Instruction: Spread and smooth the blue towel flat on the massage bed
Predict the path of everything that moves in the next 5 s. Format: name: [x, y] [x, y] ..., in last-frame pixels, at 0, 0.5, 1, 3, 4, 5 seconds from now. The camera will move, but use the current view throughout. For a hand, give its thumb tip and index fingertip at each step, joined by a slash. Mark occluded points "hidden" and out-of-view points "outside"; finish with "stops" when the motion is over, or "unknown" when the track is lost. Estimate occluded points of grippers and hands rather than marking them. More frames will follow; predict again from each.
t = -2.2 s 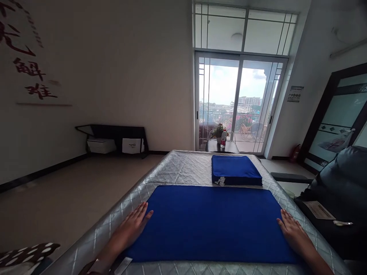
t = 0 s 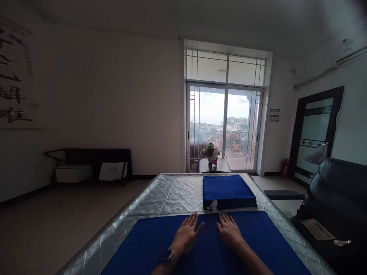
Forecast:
blue towel: [205, 244] [204, 238] [206, 241] [203, 258] stops
right hand: [218, 224]/[220, 214] [253, 221]/[252, 213] [260, 221]/[263, 213] [260, 220]/[263, 212] [259, 220]/[263, 212] [207, 228]/[206, 216]

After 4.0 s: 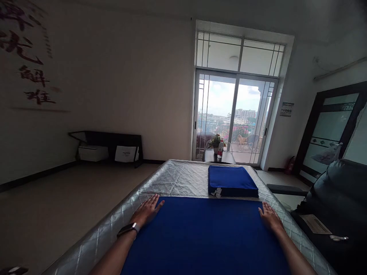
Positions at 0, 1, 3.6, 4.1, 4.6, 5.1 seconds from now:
left hand: [162, 203]/[158, 196] [214, 211]/[213, 202] [175, 197]/[172, 192] [213, 211]/[216, 203] [212, 210]/[212, 201] [202, 211]/[204, 201]
right hand: [260, 209]/[263, 203] [212, 211]/[211, 201] [255, 208]/[256, 200] [215, 210]/[213, 201] [213, 210]/[214, 201] [225, 210]/[226, 201]

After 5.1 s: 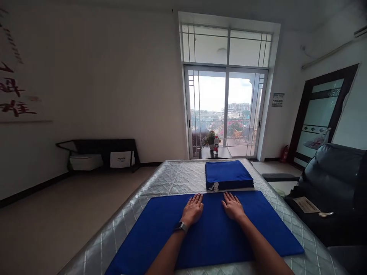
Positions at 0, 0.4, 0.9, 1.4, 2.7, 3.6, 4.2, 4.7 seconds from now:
left hand: [201, 205]/[203, 196] [164, 205]/[164, 197] [162, 205]/[160, 196] [171, 201]/[167, 194] [159, 220]/[161, 210] [155, 212]/[152, 203] [214, 227]/[212, 214] [209, 225]/[206, 213]
right hand: [223, 201]/[224, 193] [253, 199]/[255, 192] [256, 197]/[258, 191] [248, 199]/[247, 192] [255, 212]/[256, 202] [255, 207]/[256, 198] [212, 224]/[211, 212] [215, 223]/[218, 211]

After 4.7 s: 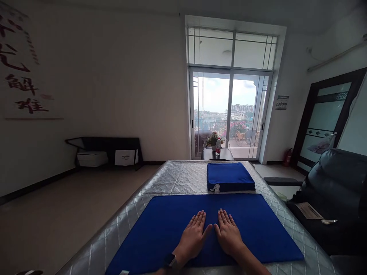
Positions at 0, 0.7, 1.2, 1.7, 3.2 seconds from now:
left hand: [209, 227]/[206, 214] [154, 229]/[158, 219] [152, 229]/[154, 219] [170, 225]/[165, 212] [213, 236]/[210, 220]
right hand: [216, 225]/[219, 213] [265, 225]/[265, 215] [265, 225]/[267, 214] [255, 224]/[254, 212] [209, 234]/[211, 219]

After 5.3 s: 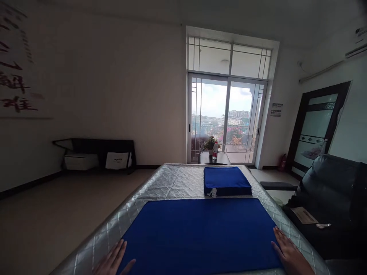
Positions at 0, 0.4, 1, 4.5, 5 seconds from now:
blue towel: [202, 232] [201, 231] [204, 225] [201, 216] [201, 216]
right hand: [274, 245]/[272, 230] [266, 234]/[261, 226] [209, 202]/[206, 200] unknown

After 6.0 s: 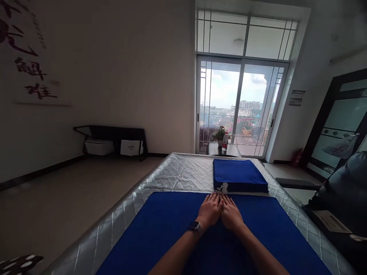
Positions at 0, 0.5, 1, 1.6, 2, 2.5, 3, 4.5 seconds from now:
left hand: [222, 203]/[223, 196] [223, 204]/[222, 196] [188, 201]/[185, 192] [172, 199]/[167, 190] [171, 199]/[167, 190] [171, 199]/[167, 190] stops
right hand: [221, 208]/[219, 197] [221, 208]/[219, 196] [254, 206]/[256, 197] [270, 207]/[272, 199] stops

